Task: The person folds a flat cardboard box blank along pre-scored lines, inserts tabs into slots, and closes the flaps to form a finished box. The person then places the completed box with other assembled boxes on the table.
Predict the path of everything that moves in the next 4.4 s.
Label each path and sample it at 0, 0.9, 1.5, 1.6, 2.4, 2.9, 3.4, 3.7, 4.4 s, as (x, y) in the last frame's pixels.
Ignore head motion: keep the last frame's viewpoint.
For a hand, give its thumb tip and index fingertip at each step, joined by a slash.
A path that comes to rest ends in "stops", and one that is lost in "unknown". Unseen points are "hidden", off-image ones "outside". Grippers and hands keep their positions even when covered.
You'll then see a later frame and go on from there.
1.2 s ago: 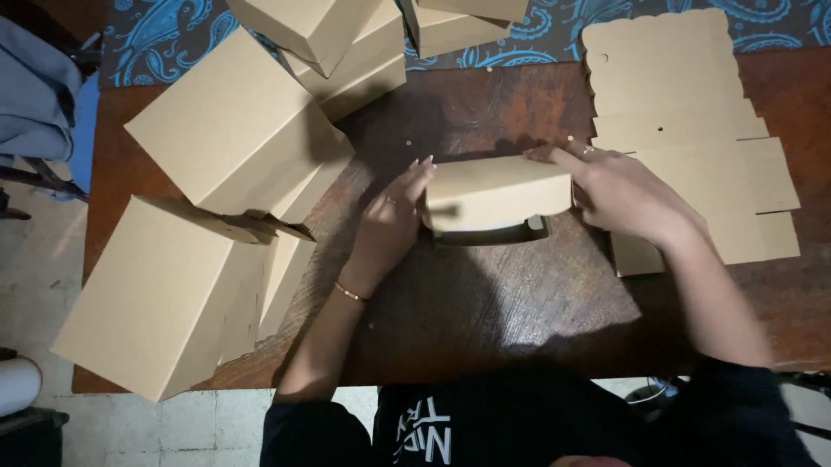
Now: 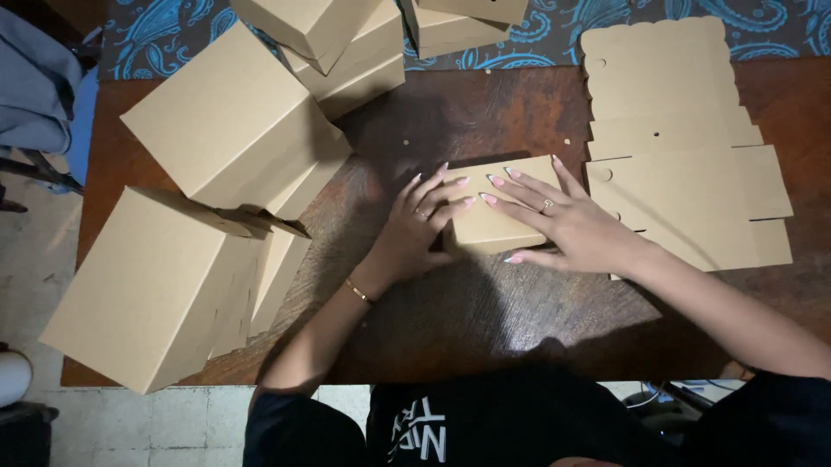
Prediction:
left hand: (461, 258)/(474, 201) (467, 242)/(450, 203) (475, 269)/(440, 199) (484, 260)/(445, 197) (463, 238)/(425, 186) (477, 239)/(475, 194) (475, 244)/(480, 203) (468, 243)/(478, 203) (461, 236)/(428, 168)
right hand: (510, 261)/(489, 204) (509, 247)/(494, 196) (506, 244)/(486, 203) (502, 245)/(483, 203) (492, 246)/(473, 204) (486, 246)/(483, 192) stops

